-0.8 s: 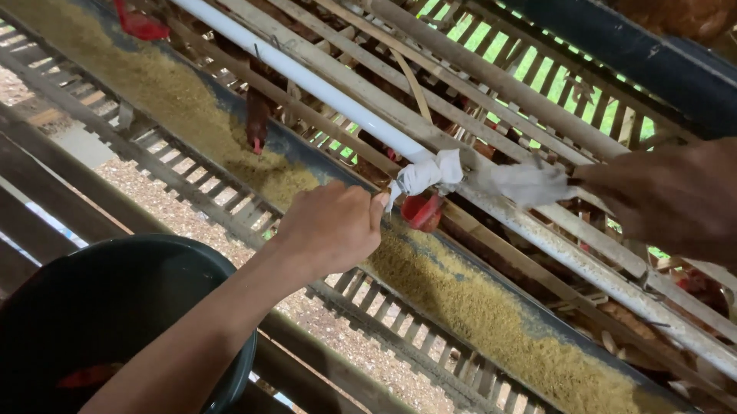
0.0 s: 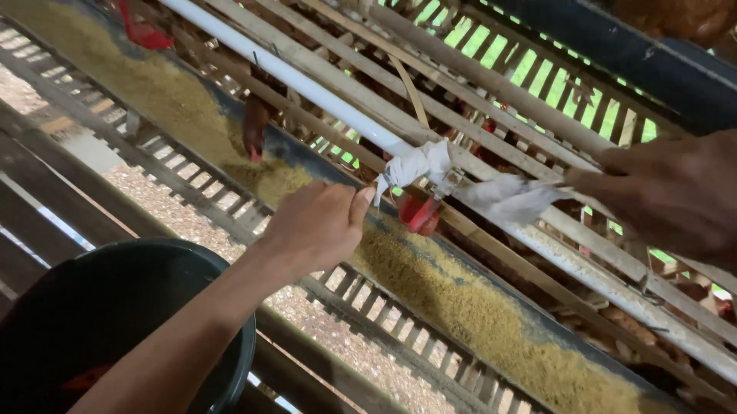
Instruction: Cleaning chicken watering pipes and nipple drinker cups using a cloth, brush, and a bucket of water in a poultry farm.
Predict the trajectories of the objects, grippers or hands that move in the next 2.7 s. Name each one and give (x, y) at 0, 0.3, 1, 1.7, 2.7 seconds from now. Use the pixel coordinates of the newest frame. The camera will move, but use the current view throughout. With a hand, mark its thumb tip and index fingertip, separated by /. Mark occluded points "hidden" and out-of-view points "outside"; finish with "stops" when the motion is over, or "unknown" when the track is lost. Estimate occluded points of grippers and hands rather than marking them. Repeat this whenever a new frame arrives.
small brush wrapped in white cloth: (410, 168) (416, 168) (419, 181) (431, 175) (132, 294)
thin tool wrapped in white cloth: (519, 199) (532, 205) (517, 147) (491, 169) (213, 289)
left hand: (365, 200)/(347, 240) (372, 207)/(363, 239) (382, 209)/(360, 255) (396, 211)/(381, 230) (100, 362)/(101, 351)
right hand: (595, 198)/(568, 176) (605, 206)/(578, 190) (577, 170)/(563, 156) (522, 199)/(519, 186) (268, 305)/(259, 304)

